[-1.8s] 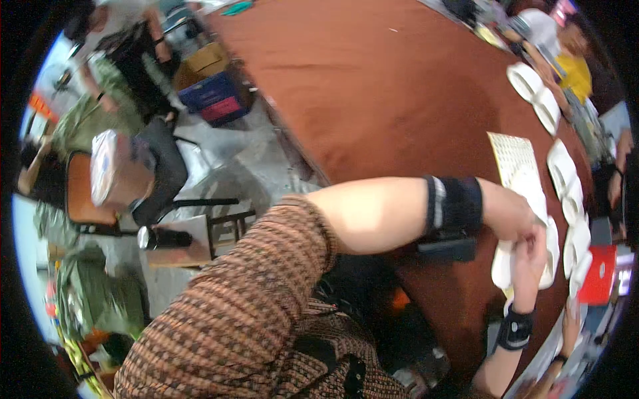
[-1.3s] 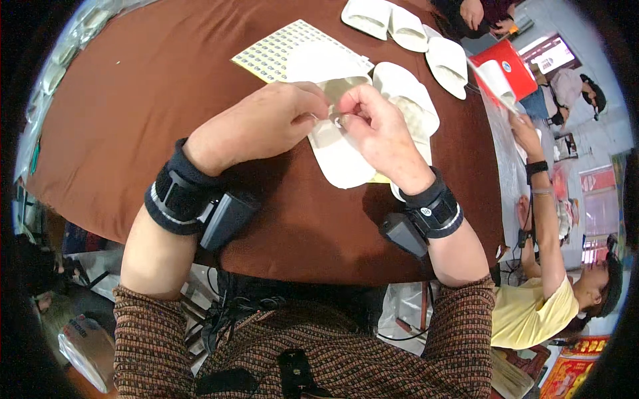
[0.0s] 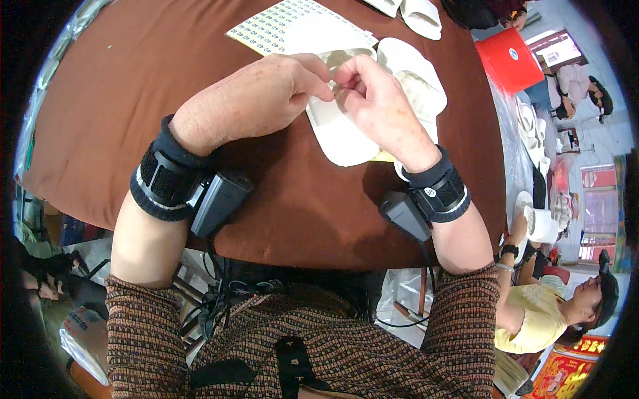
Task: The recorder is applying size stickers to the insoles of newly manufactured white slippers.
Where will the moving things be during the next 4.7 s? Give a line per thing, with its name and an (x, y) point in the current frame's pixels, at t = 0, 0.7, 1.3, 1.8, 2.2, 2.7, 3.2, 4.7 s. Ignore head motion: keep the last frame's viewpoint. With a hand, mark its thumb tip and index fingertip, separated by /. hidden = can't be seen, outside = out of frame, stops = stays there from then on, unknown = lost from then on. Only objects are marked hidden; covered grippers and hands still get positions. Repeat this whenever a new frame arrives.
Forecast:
left hand: (302, 94)/(325, 92) (303, 93)/(329, 88) (331, 114)/(336, 112) (357, 113)/(354, 107) (360, 114)/(357, 109) (327, 107)/(356, 100) (296, 98)/(316, 94) (293, 97)/(329, 92)
right hand: (346, 91)/(340, 80) (352, 81)/(343, 72) (372, 91)/(360, 81) (394, 88)/(385, 71) (390, 89)/(383, 70) (352, 100)/(344, 80) (325, 104)/(329, 91) (304, 99)/(310, 88)

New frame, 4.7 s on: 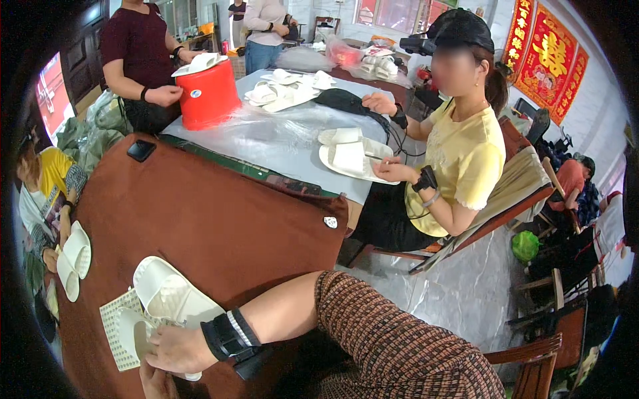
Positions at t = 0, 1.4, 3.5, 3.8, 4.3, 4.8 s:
right hand: (167, 364)/(161, 356) (184, 353)/(164, 356) (171, 266)/(154, 257) (171, 270)/(154, 261) (169, 279)/(156, 268) (188, 320)/(181, 316)

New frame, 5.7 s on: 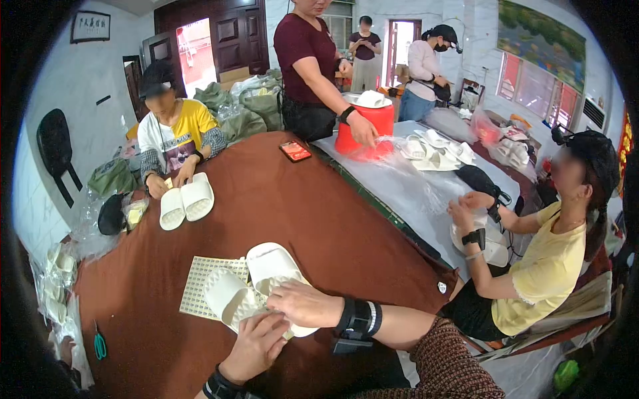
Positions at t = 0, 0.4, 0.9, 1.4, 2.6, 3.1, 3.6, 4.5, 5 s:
small size 38 sticker: hidden hidden hidden (280, 306) (279, 308) (293, 291) (292, 292) (297, 289) (298, 289)
right hand: (282, 313)/(277, 308) (282, 314)/(276, 306) (284, 309)/(274, 304) (286, 299)/(274, 294) (282, 300)/(272, 297) (302, 289)/(295, 284) (302, 290)/(297, 286) (301, 286)/(300, 282) (303, 289)/(304, 282)

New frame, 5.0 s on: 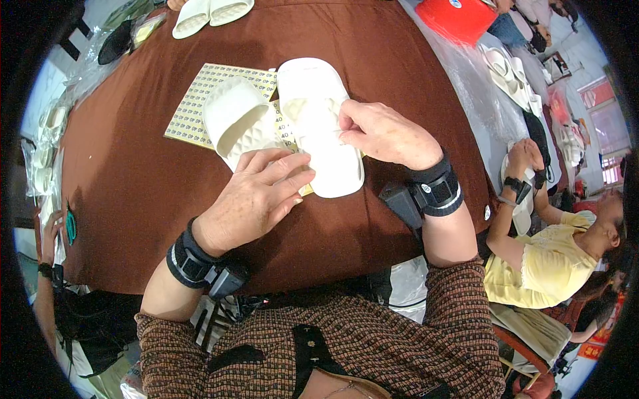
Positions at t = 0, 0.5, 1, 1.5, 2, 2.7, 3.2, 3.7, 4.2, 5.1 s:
small size 38 sticker: (337, 132) (342, 140) stops
left hand: (283, 190)/(289, 180) (279, 183)/(285, 174) (231, 146)/(235, 139) (253, 177)/(260, 164) (246, 179)/(258, 157) (247, 182)/(256, 165) (247, 180)/(256, 168) (247, 182)/(256, 170) (247, 182)/(255, 169) (247, 177)/(257, 164)

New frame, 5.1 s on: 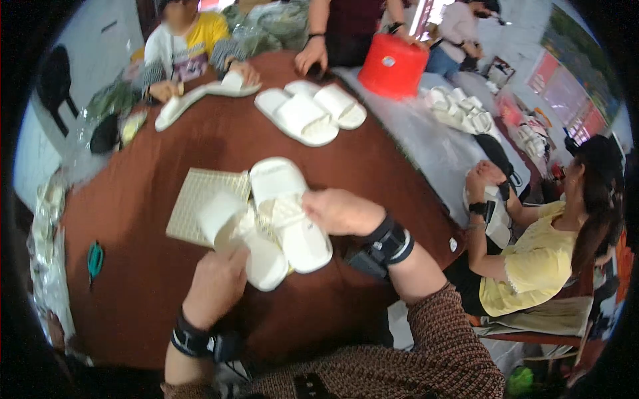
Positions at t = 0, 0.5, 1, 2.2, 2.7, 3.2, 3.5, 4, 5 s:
white slipper: (242, 239) (242, 239) (242, 239) (232, 224) (238, 212) (245, 206) (221, 207) (216, 204) (248, 194)
white slipper: (290, 214) (290, 214) (290, 214) (302, 191) (308, 231) (307, 236) (309, 236) (304, 167) hidden
small size 42 sticker: hidden hidden (246, 247) (236, 239) (244, 225) (250, 213) hidden hidden hidden
small size 38 sticker: (312, 225) (312, 225) (312, 225) (327, 206) (328, 244) (329, 246) (325, 259) hidden hidden
left hand: (240, 265)/(246, 254) (246, 263)/(247, 253) (213, 239)/(210, 223) (206, 226)/(186, 197) (212, 217)/(181, 192) (226, 212)/(195, 190) (211, 217)/(193, 221) (193, 220)/(193, 214) (210, 230)/(205, 216)
right hand: (308, 212)/(310, 210) (316, 213)/(317, 209) (313, 205)/(314, 196) (321, 169)/(320, 148) (314, 197)/(309, 179) (313, 208)/(303, 181) (317, 200)/(319, 191) (325, 149)/(327, 160) (283, 189)/(285, 197)

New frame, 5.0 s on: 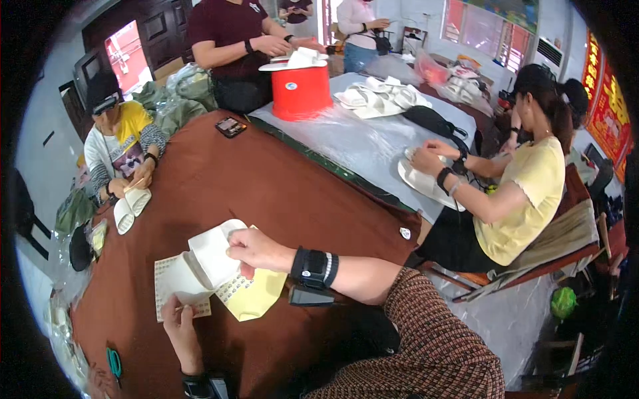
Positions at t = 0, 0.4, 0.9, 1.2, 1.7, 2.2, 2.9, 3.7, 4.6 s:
white slipper: (205, 264) (203, 260) (206, 217) (248, 174) (267, 169) (272, 175) stops
full sheet of size stickers: (172, 289) (172, 289) (172, 289) (172, 289) (179, 287) (188, 285) (181, 294) (173, 297) (170, 309)
partly used yellow sticker sheet: (250, 291) (250, 291) (250, 291) (250, 291) (250, 291) (245, 281) (243, 277) (244, 277) (240, 285)
left hand: (188, 305)/(181, 295) (188, 303)/(177, 292) (179, 300)/(166, 287) (188, 298)/(179, 288) (204, 311)/(189, 303) (204, 312)/(194, 311) (205, 310)/(200, 305) (210, 307)/(201, 305) (205, 305)/(199, 296)
right hand: (229, 250)/(235, 255) (228, 247)/(232, 252) (251, 204)/(248, 206) (282, 173)/(279, 175) (266, 185)/(269, 170) (255, 271)/(249, 255) (255, 273)/(245, 255) (261, 281)/(244, 253) (258, 286)/(240, 257)

